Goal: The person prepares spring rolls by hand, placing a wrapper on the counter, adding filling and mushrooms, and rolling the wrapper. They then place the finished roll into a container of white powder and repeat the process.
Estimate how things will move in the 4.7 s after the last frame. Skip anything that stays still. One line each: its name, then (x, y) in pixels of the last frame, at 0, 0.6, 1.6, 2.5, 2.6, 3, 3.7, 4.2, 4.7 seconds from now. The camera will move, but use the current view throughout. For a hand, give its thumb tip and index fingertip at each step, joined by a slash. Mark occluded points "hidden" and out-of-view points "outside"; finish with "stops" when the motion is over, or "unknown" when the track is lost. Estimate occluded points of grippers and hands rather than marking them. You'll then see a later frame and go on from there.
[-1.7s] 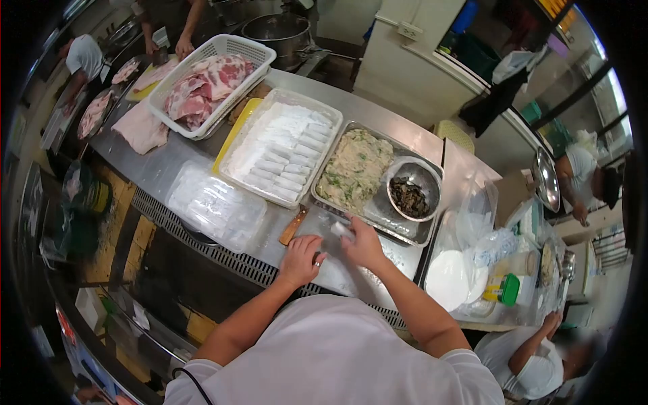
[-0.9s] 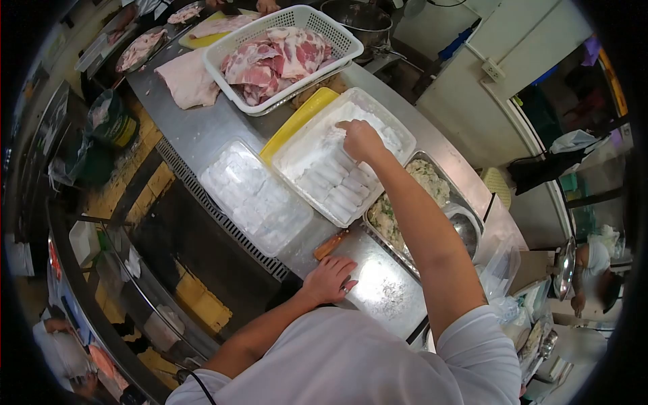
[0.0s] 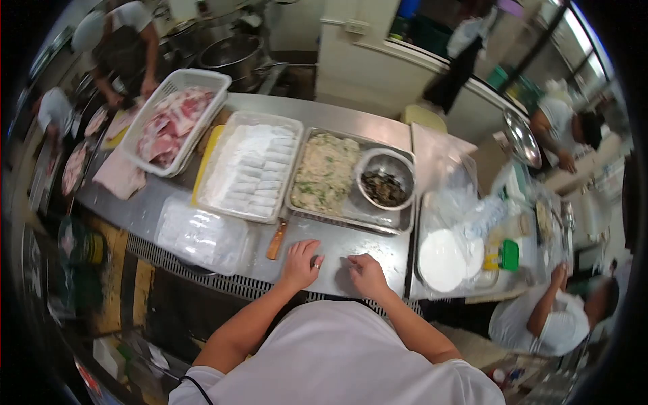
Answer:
round white spring roll wrapper: (442, 260) (446, 258) (445, 256) (353, 253) (343, 251) (336, 250) (336, 249) stops
left hand: (321, 259)/(317, 243) (350, 274)/(351, 261) (350, 275)/(351, 261) (321, 270)/(327, 266) (311, 272)/(317, 268) (316, 272)/(309, 270) (317, 270)/(320, 263) stops
right hand: (352, 270)/(350, 259) (427, 277)/(432, 273) (424, 277)/(428, 281) (353, 282)/(353, 273) (352, 281)/(351, 273) (352, 276)/(356, 273) (367, 274)/(372, 256) (334, 207)/(328, 202) (330, 203)/(329, 205)

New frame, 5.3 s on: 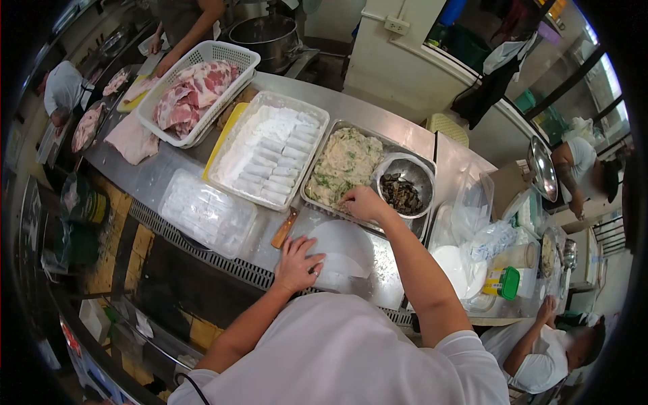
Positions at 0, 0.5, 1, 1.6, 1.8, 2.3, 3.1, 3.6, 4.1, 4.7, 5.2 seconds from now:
portion of pale filling with green herbs: (345, 204) (352, 202) (351, 228) (333, 266) (331, 264) (330, 264) (337, 263) (334, 264) (332, 264) (338, 264) (332, 263)
right hand: (346, 202)/(343, 201) (354, 205)/(353, 204) (349, 225)/(345, 225) (340, 269)/(340, 265) (337, 269)/(338, 267) (337, 266)/(337, 261) (354, 264)/(352, 261) (342, 264)/(343, 259) (343, 264)/(340, 261) (357, 254)/(359, 254) (339, 255)/(334, 249)

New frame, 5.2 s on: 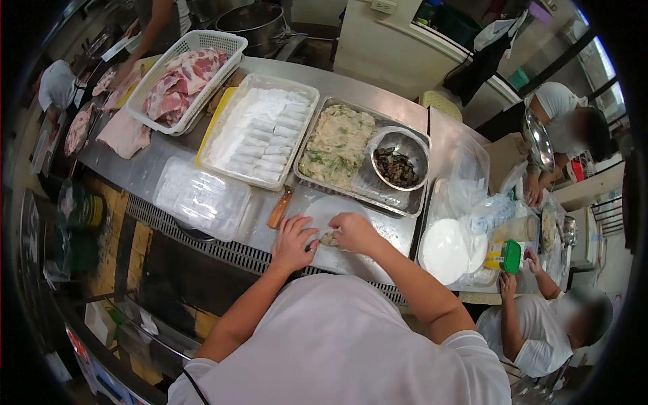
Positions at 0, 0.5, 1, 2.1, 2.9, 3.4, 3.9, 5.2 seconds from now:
dark mushroom slice: hidden hidden hidden hidden (396, 156) (369, 214) (335, 237) (338, 244)
left hand: (314, 243)/(316, 231) (314, 243)/(316, 231) (315, 243)/(317, 231) (315, 243)/(316, 229) (315, 242)/(316, 229) (314, 242)/(315, 230) (314, 243)/(315, 229) (314, 246)/(307, 246)
right hand: (336, 230)/(331, 225) (344, 228)/(341, 227) (386, 150)/(388, 148) (398, 162)/(399, 158) (401, 159)/(401, 157) (374, 212)/(372, 207) (339, 241)/(340, 239) (355, 254)/(358, 257)

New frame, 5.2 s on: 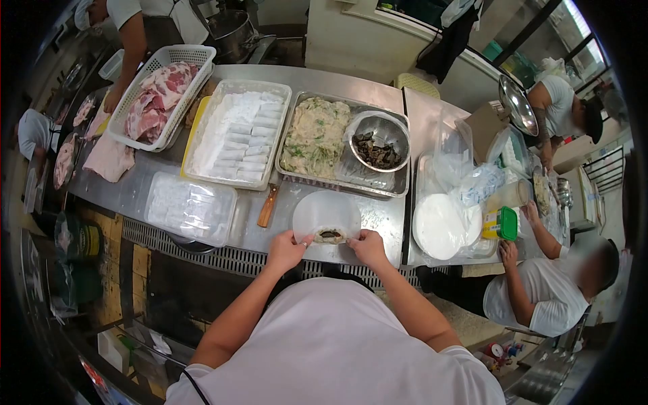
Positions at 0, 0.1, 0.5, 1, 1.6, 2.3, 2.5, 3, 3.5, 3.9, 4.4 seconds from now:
round white spring roll wrapper: (326, 218) (326, 218) (327, 219) (330, 221) (327, 228) stops
left hand: (306, 239)/(300, 240) (306, 246)/(300, 247) (324, 241)/(322, 237) (324, 251)/(325, 230) (317, 266)/(325, 238) (325, 245)/(324, 242) (322, 240)/(321, 238) (320, 238)/(322, 230) (324, 241)/(328, 227) stops
right hand: (348, 242)/(352, 244) (348, 241)/(352, 243) (340, 241)/(344, 242) (334, 243)/(333, 238) (345, 257)/(342, 236) (334, 249)/(335, 241) (331, 254)/(331, 246) (334, 242)/(333, 233) (340, 229)/(343, 213) (353, 202)/(362, 194) (322, 187)/(319, 177)

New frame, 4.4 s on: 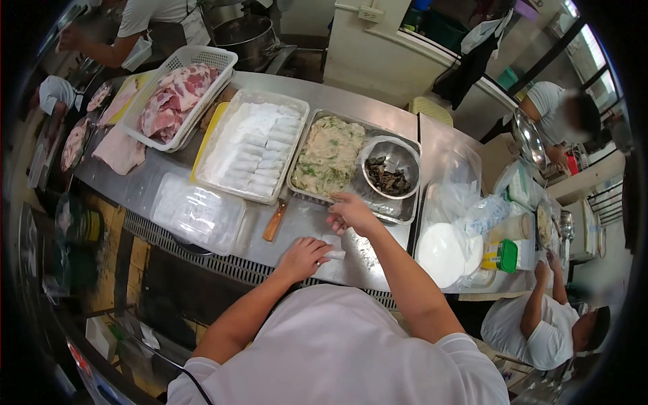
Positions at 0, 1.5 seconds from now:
right hand: (331, 208)/(328, 197) (346, 248)/(326, 236)

